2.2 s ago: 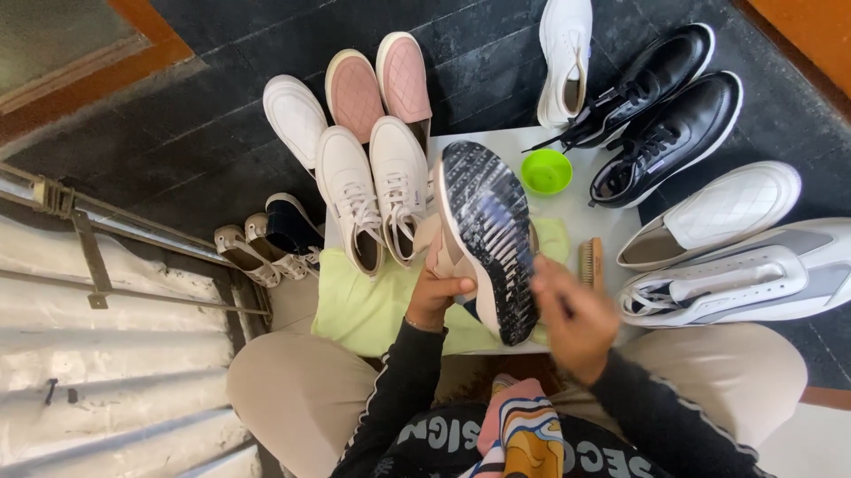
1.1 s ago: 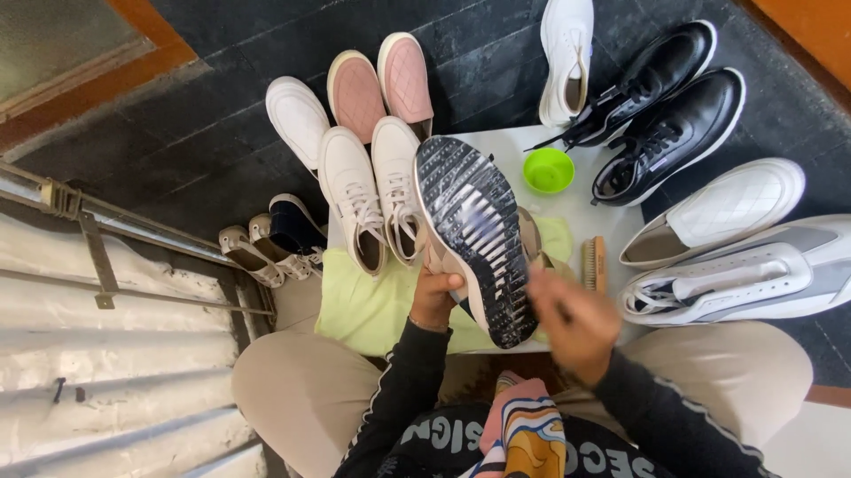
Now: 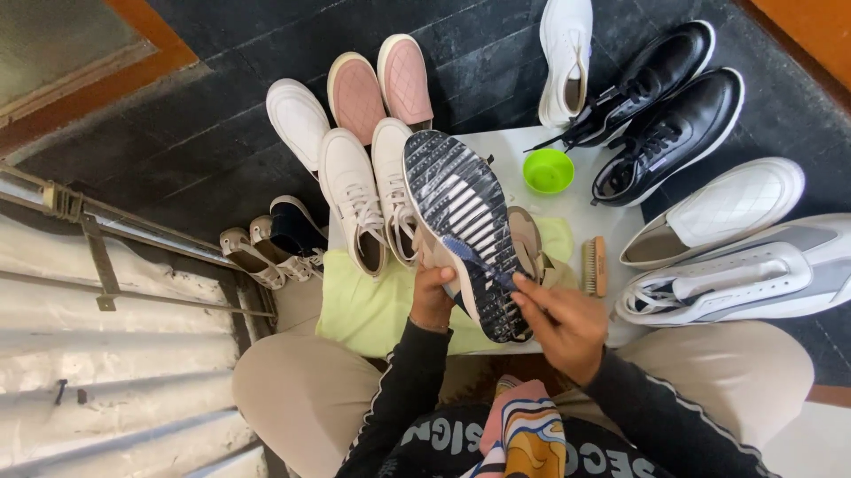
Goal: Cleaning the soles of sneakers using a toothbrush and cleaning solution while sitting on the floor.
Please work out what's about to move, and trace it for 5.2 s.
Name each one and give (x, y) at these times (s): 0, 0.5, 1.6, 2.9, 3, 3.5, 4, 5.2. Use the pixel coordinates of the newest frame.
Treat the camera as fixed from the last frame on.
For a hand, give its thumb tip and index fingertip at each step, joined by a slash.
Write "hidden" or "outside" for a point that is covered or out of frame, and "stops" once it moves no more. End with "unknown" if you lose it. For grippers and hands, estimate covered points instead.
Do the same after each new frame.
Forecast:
beige sneaker with black and white sole: (464, 235) (449, 234) (433, 231) (410, 223) (409, 221) (397, 218) (380, 213) (372, 216)
blue toothbrush: (491, 271) (480, 286) (501, 271) (511, 249) (497, 285) (507, 257) (504, 258) (502, 279)
left hand: (455, 267)/(441, 219) (444, 266)/(436, 222) (426, 266)/(421, 220) (400, 258)/(406, 219) (393, 256)/(405, 215) (383, 251)/(401, 212) (376, 252)/(392, 212) (364, 250)/(365, 211)
right hand: (518, 296)/(519, 284) (512, 319)/(511, 312) (522, 292)/(528, 278) (533, 274)/(530, 258) (526, 310)/(526, 297) (532, 282)/(529, 269) (535, 283)/(532, 271) (531, 303)/(527, 299)

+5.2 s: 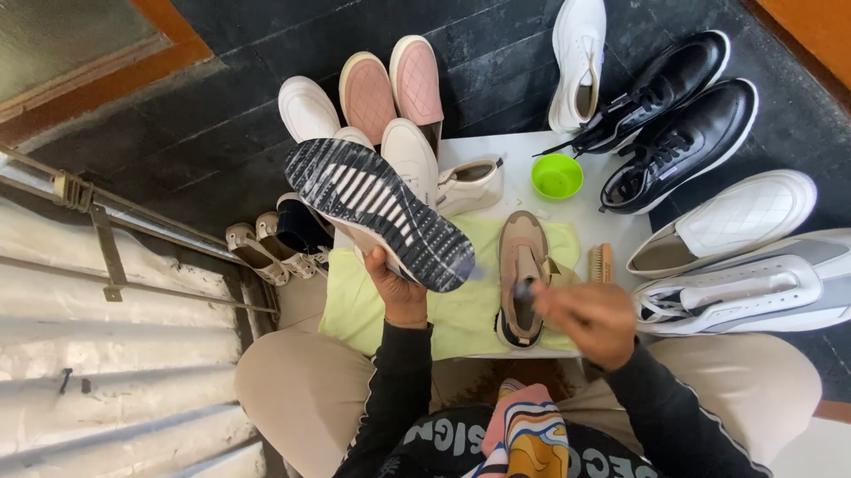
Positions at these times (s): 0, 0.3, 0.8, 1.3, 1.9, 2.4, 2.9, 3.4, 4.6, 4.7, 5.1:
beige sneaker with black and white sole: (380, 215) (386, 216) (390, 216) (404, 222) (427, 230) (434, 232) (437, 231) (445, 234) (452, 237) (455, 239) (462, 241)
blue toothbrush: (511, 281) (511, 288) (523, 253) (509, 271) (516, 263) (506, 290) (512, 287) (532, 253) (536, 256) (505, 285) (532, 256)
left hand: (371, 248)/(373, 210) (379, 250)/(377, 209) (382, 252)/(389, 207) (397, 257)/(397, 209) (417, 265)/(418, 222) (414, 273)/(408, 232) (423, 265)/(418, 217) (436, 266)/(422, 218) (439, 277)/(429, 231) (444, 284)/(437, 245) (448, 280)/(433, 234)
right hand: (540, 307)/(535, 302) (545, 311)/(541, 300) (549, 281)/(544, 262) (536, 294)/(531, 277) (544, 290)/(542, 279) (530, 305)/(530, 299) (537, 309)/(540, 296) (552, 283)/(551, 268) (562, 290)/(568, 285) (538, 314)/(538, 302) (557, 286)/(560, 279)

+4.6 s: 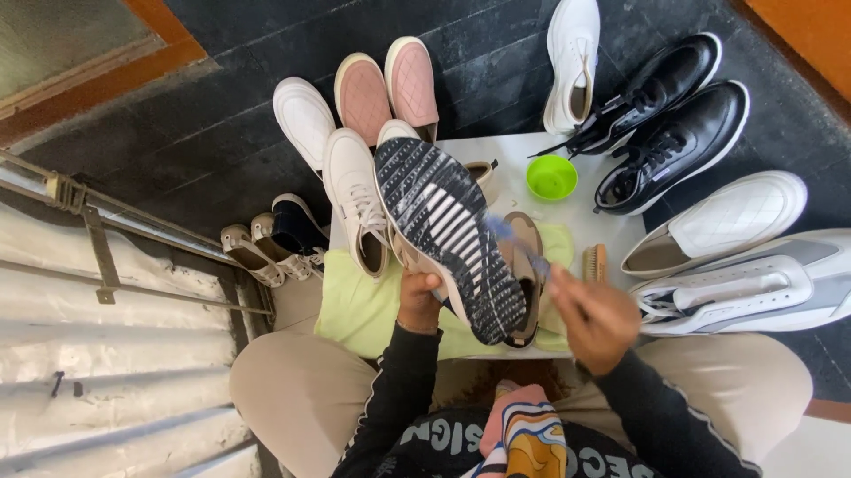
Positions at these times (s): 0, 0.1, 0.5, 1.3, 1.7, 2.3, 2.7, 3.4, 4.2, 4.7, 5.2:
beige sneaker with black and white sole: (448, 238) (451, 240) (458, 241) (469, 245) (476, 248) (481, 248) (481, 253) (491, 255) (508, 263) (525, 270) (519, 268)
blue toothbrush: (531, 256) (500, 285) (527, 256) (498, 286) (527, 260) (525, 266) (546, 252) (517, 287) (568, 237) (576, 230) (568, 236)
left hand: (435, 278)/(425, 231) (440, 285)/(433, 246) (444, 280)/(429, 235) (458, 280)/(445, 223) (460, 286)/(451, 238) (461, 289)/(454, 242) (468, 291)/(462, 237) (480, 298)/(476, 242) (495, 313)/(492, 239) (506, 318)/(516, 249) (496, 315)/(504, 255)
right hand: (556, 289)/(562, 285) (533, 313)/(533, 302) (551, 286)/(554, 279) (532, 311)/(530, 302) (548, 289)/(555, 285) (543, 289)/(546, 283) (557, 286)/(563, 277) (548, 307)/(557, 294) (580, 271)/(586, 260) (589, 265)/(588, 258) (579, 266)/(586, 257)

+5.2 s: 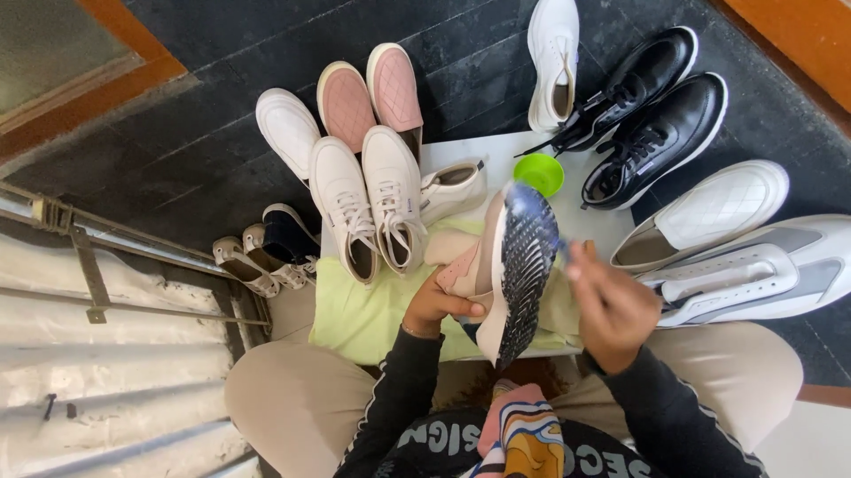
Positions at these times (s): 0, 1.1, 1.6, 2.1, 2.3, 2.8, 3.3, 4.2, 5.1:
beige sneaker with black and white sole: (508, 270) (491, 264) (482, 260) (482, 257) (484, 261) (479, 254) (474, 251) (484, 257) (499, 266)
blue toothbrush: (553, 236) (543, 238) (531, 249) (544, 223) (519, 244) (513, 267) (541, 227) (542, 234) (562, 221)
left hand: (487, 317)/(493, 257) (465, 306)/(466, 259) (465, 300)/(462, 243) (471, 302)/(465, 232) (469, 297)/(467, 237) (466, 289)/(461, 231) (460, 289)/(450, 230) (473, 299)/(468, 241) (482, 312)/(481, 245)
right hand: (566, 266)/(572, 257) (554, 270)/(560, 256) (549, 279)/(552, 270) (564, 259)/(564, 247) (536, 276)/(539, 273) (536, 297)/(544, 292) (556, 259)/(558, 243) (556, 270)/(558, 260) (577, 260)/(579, 244)

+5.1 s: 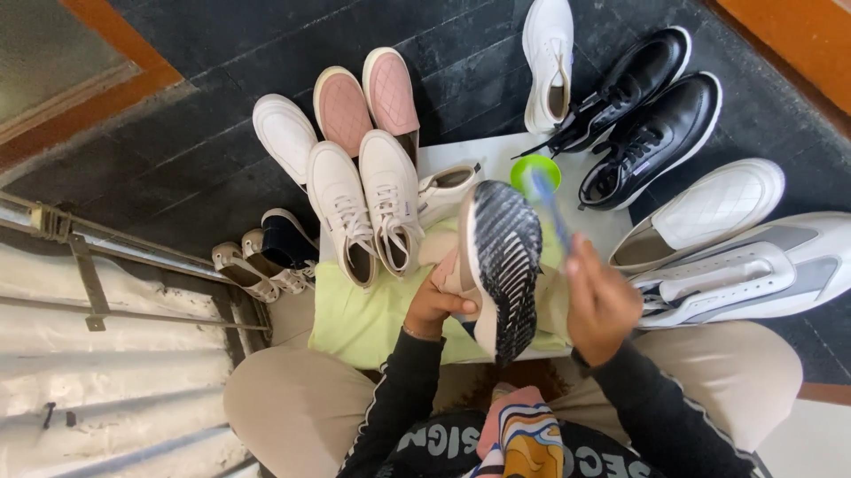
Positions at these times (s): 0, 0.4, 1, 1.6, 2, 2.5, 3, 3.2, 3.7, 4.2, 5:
beige sneaker with black and white sole: (497, 268) (475, 257) (470, 256) (466, 255) (467, 256) (465, 253) (465, 258) (462, 255) (463, 253) (459, 252) (454, 251)
blue toothbrush: (560, 223) (501, 278) (498, 279) (520, 259) (488, 285) (524, 241) (508, 259) (508, 266) (515, 255) (488, 289) (513, 253)
left hand: (481, 314)/(480, 247) (469, 296)/(461, 237) (457, 294)/(449, 241) (451, 294)/(440, 241) (453, 296)/(444, 248) (452, 289)/(440, 231) (460, 293)/(440, 218) (451, 288)/(436, 223) (452, 289)/(442, 233) (449, 290)/(442, 247) (441, 285)/(428, 228)
right hand: (575, 261)/(577, 245) (530, 305)/(534, 294) (532, 305)/(530, 296) (542, 293)/(544, 287) (521, 307)/(520, 299) (541, 273)/(539, 259) (526, 287)/(522, 280) (533, 294)/(526, 281) (536, 283)/(536, 274) (529, 310)/(526, 305) (534, 278)/(535, 269)

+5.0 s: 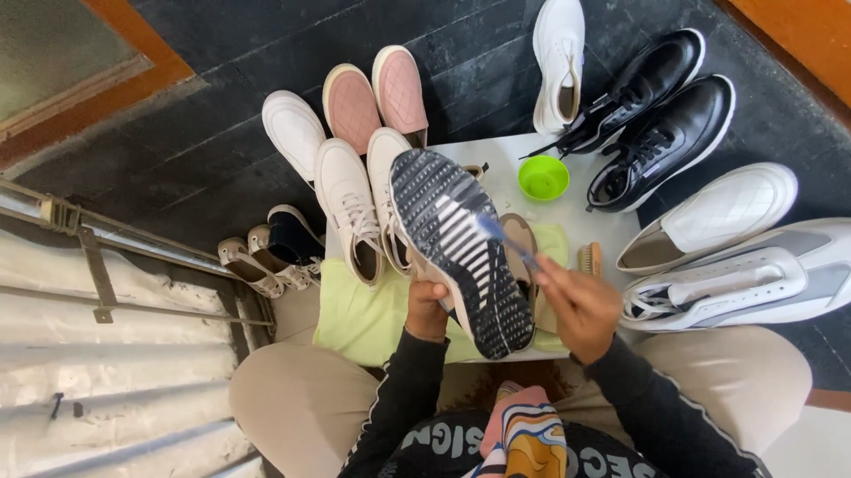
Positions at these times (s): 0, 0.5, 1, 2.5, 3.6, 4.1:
beige sneaker with black and white sole: (461, 251) (453, 247) (452, 244) (422, 233) (424, 235) (434, 238)
blue toothbrush: (521, 254) (491, 281) (507, 263) (510, 253) (486, 286) (517, 259)
left hand: (447, 285)/(435, 227) (441, 280)/(429, 226) (440, 273)/(434, 226) (413, 268)/(419, 223) (418, 269)/(417, 222) (422, 271)/(418, 226)
right hand: (542, 280)/(543, 271) (521, 306)/(517, 291) (534, 289)/(531, 276) (540, 282)/(535, 267) (519, 308)/(512, 294) (544, 287)/(539, 271)

